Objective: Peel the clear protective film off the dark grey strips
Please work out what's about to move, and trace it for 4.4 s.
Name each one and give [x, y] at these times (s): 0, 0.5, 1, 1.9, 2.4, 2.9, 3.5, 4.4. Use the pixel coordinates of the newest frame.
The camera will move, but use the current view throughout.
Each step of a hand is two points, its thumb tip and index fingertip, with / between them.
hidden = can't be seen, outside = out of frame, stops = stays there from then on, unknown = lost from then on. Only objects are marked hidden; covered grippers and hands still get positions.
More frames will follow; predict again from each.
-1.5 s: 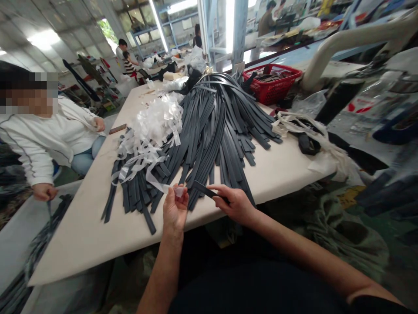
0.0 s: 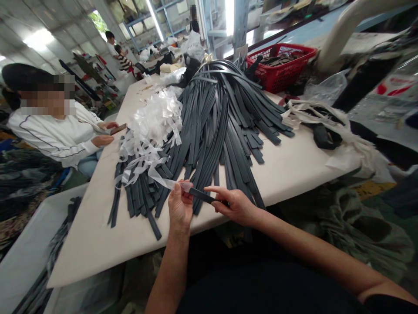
dark grey strip: [205, 197] [205, 193] [206, 193] [204, 182] [181, 174] [187, 198] [195, 231] [172, 211]
clear plastic film sleeve: [159, 179] [162, 178] [164, 176] [140, 161] [99, 172] [121, 189] [140, 203] [93, 196]
left hand: [178, 183]/[181, 183] [179, 181]/[182, 182] [183, 183]/[186, 182] [159, 165]/[162, 167] [111, 178]/[117, 180] unknown
right hand: [214, 203]/[204, 190] [214, 199]/[205, 186] [214, 200]/[204, 187] [230, 186]/[229, 161] [236, 170]/[227, 152] [249, 165]/[236, 152] [207, 240]/[210, 248] [198, 217]/[199, 216]

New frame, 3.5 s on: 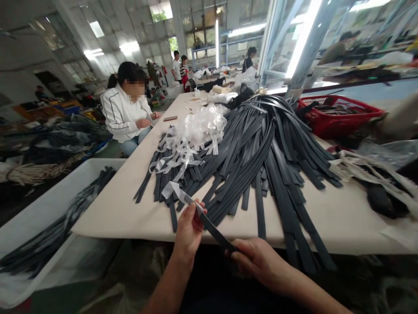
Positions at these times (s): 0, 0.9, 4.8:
dark grey strip: [221, 238] [214, 209] outside
clear plastic film sleeve: [178, 191] [159, 169] outside
left hand: [197, 203]/[196, 202] [168, 181]/[171, 181] [332, 220]/[345, 225]
right hand: [233, 252]/[231, 262] [237, 224]/[236, 224] unknown

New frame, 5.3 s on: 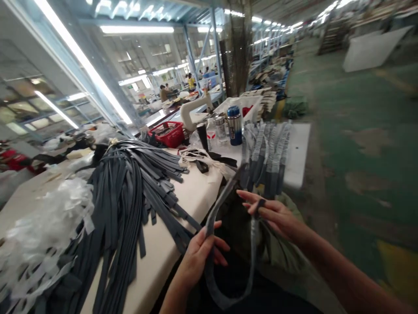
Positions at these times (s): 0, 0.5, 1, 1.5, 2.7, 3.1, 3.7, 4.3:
dark grey strip: [229, 302] [232, 304] [230, 292] [252, 267] [363, 127] [273, 122] [246, 169] hidden
clear plastic film sleeve: [229, 302] [232, 304] [233, 294] [255, 267] [359, 117] [272, 114] [247, 148] hidden
left hand: [214, 233]/[220, 225] [225, 249]/[230, 242] [230, 253]/[234, 246] [247, 234]/[250, 235] unknown
right hand: [258, 210]/[250, 215] [256, 187]/[251, 195] [257, 182]/[248, 188] [243, 209]/[231, 217] [407, 47]/[386, 64] [266, 141]/[261, 141] [246, 172]/[235, 165] [193, 268]/[194, 280]

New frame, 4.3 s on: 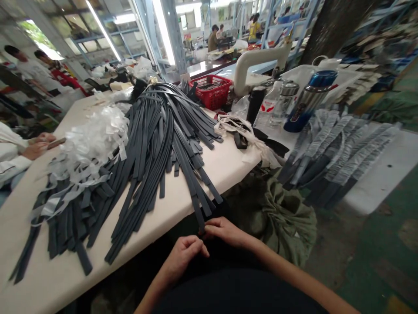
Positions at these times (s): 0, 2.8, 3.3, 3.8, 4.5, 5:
dark grey strip: [199, 218] hidden hidden [218, 210] [147, 205] [152, 204]
clear plastic film sleeve: hidden hidden [118, 144] [120, 164] [129, 190] [140, 187]
left hand: [203, 239]/[206, 256] [176, 214]/[180, 209] [128, 154]/[124, 157] [132, 186]/[136, 189] [147, 245]/[148, 246] [164, 226]/[169, 229]

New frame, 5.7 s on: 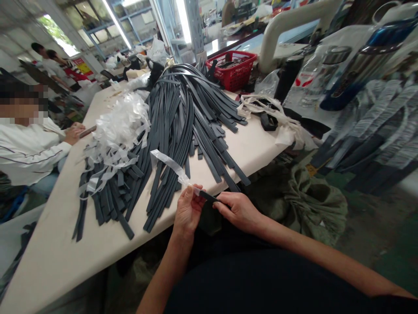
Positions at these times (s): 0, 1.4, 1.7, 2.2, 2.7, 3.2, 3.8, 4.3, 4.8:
dark grey strip: [209, 198] [227, 213] [223, 213] [216, 207] [216, 122] [241, 170] [237, 178] [238, 173] [235, 173]
clear plastic film sleeve: [170, 162] [169, 184] [180, 182] [182, 177] [156, 22] [200, 130] [215, 145] [223, 152] [222, 156]
left hand: [193, 187]/[195, 188] [206, 204]/[213, 200] [216, 210]/[223, 203] [208, 203]/[218, 199] [176, 59]/[186, 61] [227, 147]/[229, 153] [243, 176]/[248, 180] [257, 185]/[264, 189] [239, 178]/[252, 181]
right hand: [214, 204]/[220, 213] [243, 218]/[233, 202] [241, 220]/[230, 203] [242, 220]/[237, 228] [249, 171]/[236, 179] [272, 203]/[268, 215] [267, 211]/[259, 218] [262, 204]/[256, 195] [262, 211]/[248, 205]

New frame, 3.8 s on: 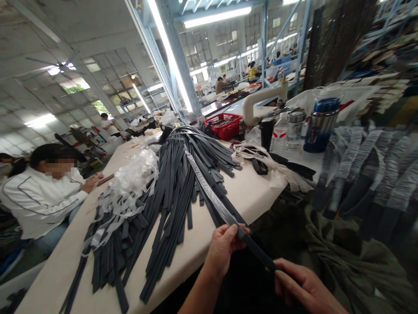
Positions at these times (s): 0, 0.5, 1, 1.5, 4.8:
dark grey strip: [235, 227] [234, 222] [229, 223] [221, 266] hidden
clear plastic film sleeve: [210, 194] [217, 201] [215, 206] [218, 260] hidden
left hand: [238, 225]/[245, 229] [252, 236]/[262, 240] [234, 229]/[247, 231] [187, 186]/[189, 182] [262, 295]/[264, 280]
right hand: [271, 269]/[268, 280] [263, 260]/[256, 248] [258, 269]/[241, 261] [273, 289]/[268, 307] [360, 209]/[345, 188]

